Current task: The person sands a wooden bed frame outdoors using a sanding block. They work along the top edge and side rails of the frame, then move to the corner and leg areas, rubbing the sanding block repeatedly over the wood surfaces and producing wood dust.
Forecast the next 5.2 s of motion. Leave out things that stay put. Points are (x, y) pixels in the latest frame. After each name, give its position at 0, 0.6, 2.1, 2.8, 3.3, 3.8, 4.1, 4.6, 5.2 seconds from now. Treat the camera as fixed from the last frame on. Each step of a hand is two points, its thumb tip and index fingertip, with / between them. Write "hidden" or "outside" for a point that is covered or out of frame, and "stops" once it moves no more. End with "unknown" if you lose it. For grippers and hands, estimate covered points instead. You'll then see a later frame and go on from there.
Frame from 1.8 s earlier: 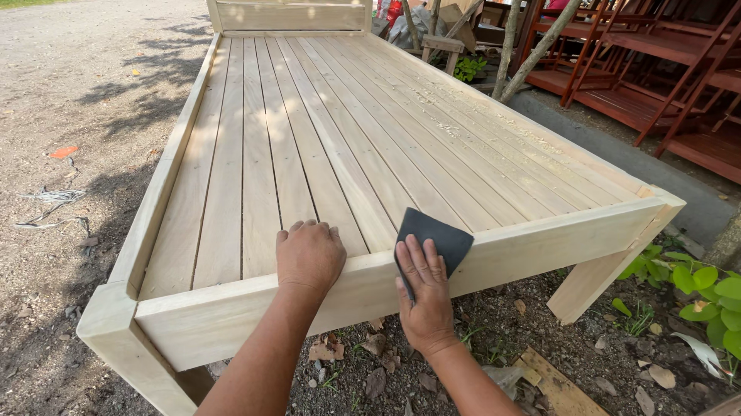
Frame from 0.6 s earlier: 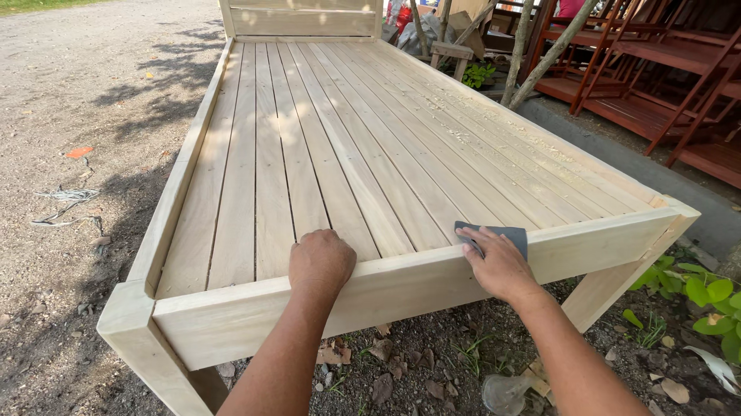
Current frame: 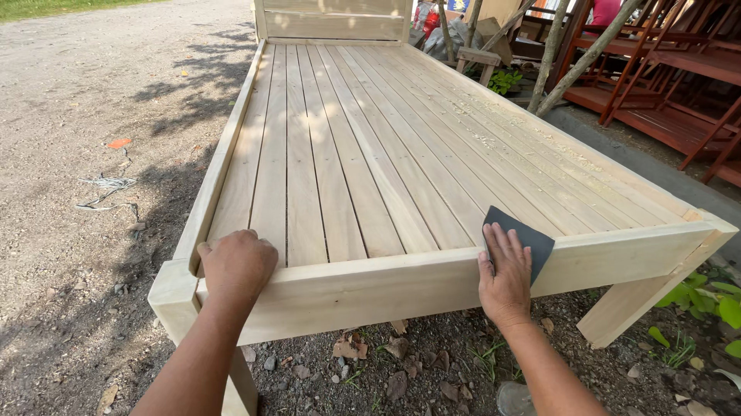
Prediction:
dark gray folded sandpaper sheet: (518, 243) (428, 250) (288, 274) (298, 268) (369, 259) (501, 249) (478, 251) (409, 258) (437, 255)
left hand: (264, 246)/(262, 252) (241, 250)/(242, 258) (219, 210)/(228, 204) (220, 214)/(227, 218) (269, 228)/(262, 222) (329, 247)/(309, 224) (373, 250)/(357, 223) (358, 248)/(355, 225) (368, 253)/(355, 223)
right hand: (479, 248)/(484, 220) (400, 288)/(390, 251) (277, 321)/(237, 281) (290, 322)/(259, 283) (344, 297)/(339, 254) (456, 249)/(460, 228) (448, 260)/(446, 241) (381, 284)/(379, 256) (412, 274)/(414, 247)

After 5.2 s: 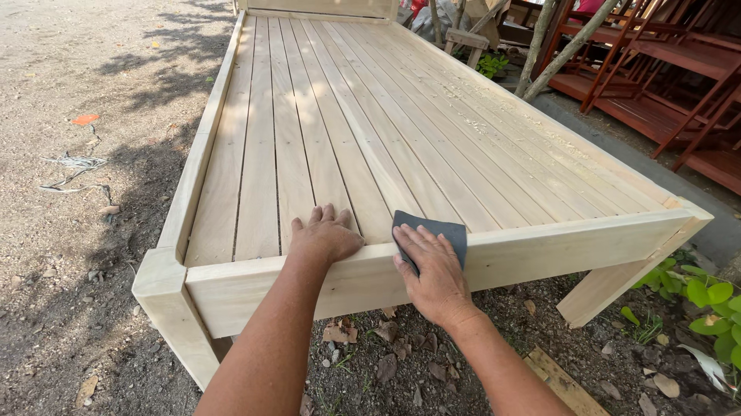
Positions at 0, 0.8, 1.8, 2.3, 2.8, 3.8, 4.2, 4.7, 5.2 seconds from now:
dark gray folded sandpaper sheet: (431, 240) (530, 233) (484, 237) (476, 259) (480, 270) (495, 272) (546, 259) (551, 255) (555, 253)
left hand: (361, 239)/(347, 208) (355, 239)/(345, 208) (342, 237)/(342, 215) (379, 230)/(355, 230) (450, 270)/(420, 235) stops
right hand: (406, 259)/(408, 232) (488, 225)/(491, 210) (448, 253)/(463, 224) (439, 267)/(467, 251) (460, 262)/(486, 250) (477, 267)/(500, 252) (528, 258)/(540, 254) (533, 250)/(551, 244) (536, 252)/(557, 244)

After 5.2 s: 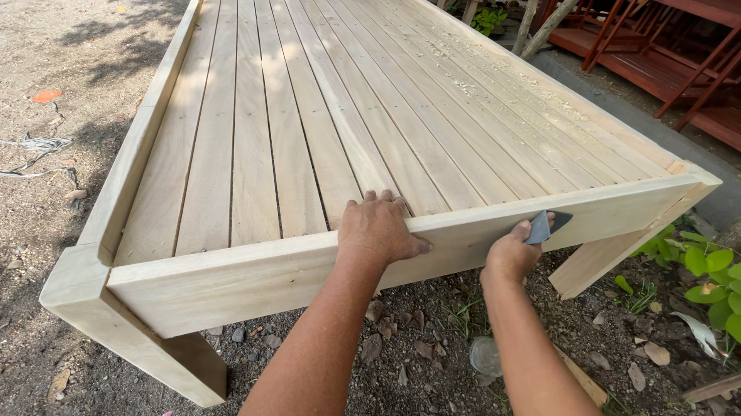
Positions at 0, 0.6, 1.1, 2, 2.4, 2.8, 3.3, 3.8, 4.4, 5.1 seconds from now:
dark gray folded sandpaper sheet: (545, 226) (494, 243) (515, 239) (545, 250) (525, 259) (504, 262) (462, 263) (452, 252) (489, 239) (561, 212)
left hand: (427, 254)/(398, 211) (432, 258)/(398, 200) (430, 259)/(398, 204) (428, 258)/(397, 203) (429, 258)/(398, 200) (429, 256)/(399, 202) (455, 234)/(405, 207) (437, 209)/(412, 207) (437, 209)/(412, 205) (431, 206)/(412, 205)
right hand: (524, 226)/(547, 216) (472, 241)/(498, 218) (498, 234)/(528, 218) (526, 244)/(526, 243) (515, 250)/(515, 247) (486, 260)/(505, 251) (436, 267)/(461, 250) (416, 268)/(441, 243) (462, 246)/(490, 225) (534, 209)/(562, 198)

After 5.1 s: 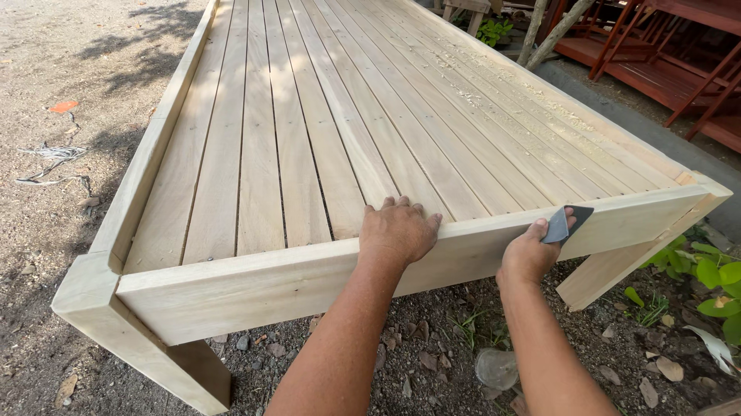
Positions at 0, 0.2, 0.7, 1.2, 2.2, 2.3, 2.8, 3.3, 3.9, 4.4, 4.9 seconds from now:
dark gray folded sandpaper sheet: (566, 223) (469, 251) (508, 249) (517, 250) (556, 239) (582, 233) (598, 233) (617, 232) (646, 228) (627, 203) (553, 215)
left hand: (434, 216)/(415, 215) (433, 217)/(416, 218) (442, 219)/(414, 215) (484, 240)/(438, 205) (518, 247)/(488, 201) (514, 250)/(490, 202) (523, 248)/(498, 196) (537, 242)/(514, 196) (540, 246)/(512, 204) (528, 238)/(507, 216) (455, 184)/(437, 174)
right hand: (538, 219)/(567, 208) (445, 256)/(476, 232) (488, 242)/(518, 221) (501, 247)/(529, 230) (535, 240)/(561, 224) (558, 233)/(587, 218) (577, 233)/(605, 220) (597, 233)/(614, 225) (631, 223)/(632, 220) (596, 205)/(612, 184) (517, 217)/(512, 197)

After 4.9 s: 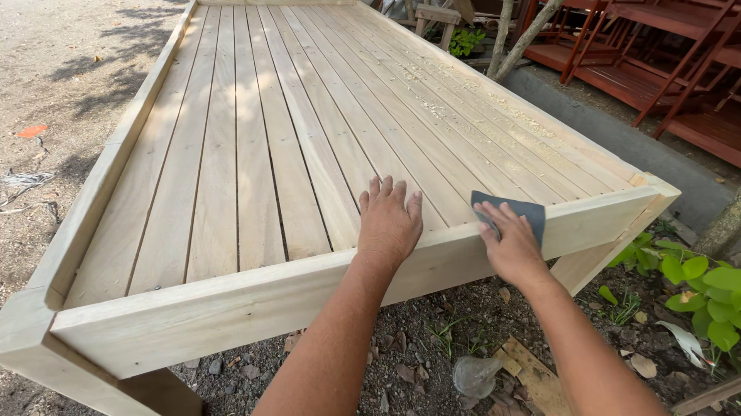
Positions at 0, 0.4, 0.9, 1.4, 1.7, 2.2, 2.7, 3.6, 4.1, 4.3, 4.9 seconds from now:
dark gray folded sandpaper sheet: (513, 221) (425, 234) (440, 237) (454, 233) (539, 221) (511, 223) (402, 241) (279, 289) (216, 290) (282, 277) (259, 294)
left hand: (415, 196)/(400, 186) (370, 186)/(365, 182) (395, 195)/(384, 200) (400, 204)/(384, 213) (398, 204)/(382, 212) (381, 200)/(375, 193) (260, 200)/(273, 197) (190, 244)/(180, 247) (93, 196)/(146, 197) (87, 197)/(147, 195) (133, 202)/(179, 205)
right hand: (479, 225)/(475, 205) (397, 256)/(390, 231) (414, 254)/(411, 228) (427, 243)/(426, 218) (504, 213)/(505, 196) (475, 225)/(477, 200) (394, 282)/(370, 250) (288, 318)/(248, 304) (234, 322)/(181, 306) (280, 309)/(236, 288) (263, 325)/(217, 313)

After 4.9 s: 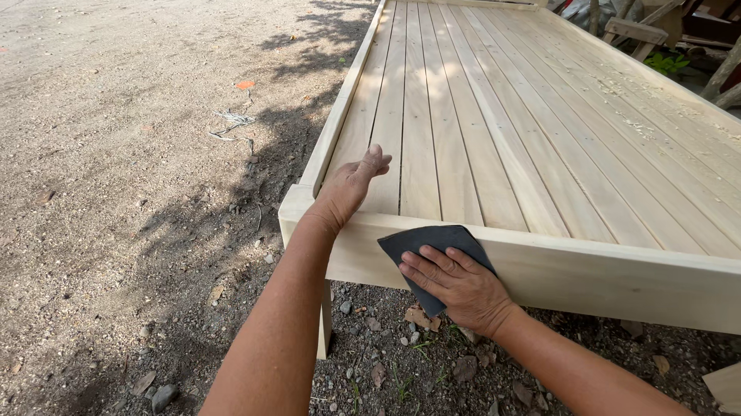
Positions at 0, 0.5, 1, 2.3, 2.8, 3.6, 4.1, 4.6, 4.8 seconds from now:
dark gray folded sandpaper sheet: (435, 259) (444, 282) (472, 284) (382, 284) (394, 287) (504, 304) (501, 307) (464, 300) (524, 311)
left hand: (376, 148)/(388, 162) (397, 166)/(383, 189) (397, 171)/(378, 199) (397, 172)/(378, 196) (394, 169)/(374, 196) (424, 175)/(399, 197) (420, 172)/(390, 197) stops
right hand: (429, 288)/(398, 262) (457, 303)/(412, 287) (488, 300)/(443, 287) (391, 309)/(357, 291) (406, 311)/(372, 294) (520, 318)/(475, 305) (521, 322)/(478, 308) (482, 319)/(444, 303) (540, 322)/(497, 310)

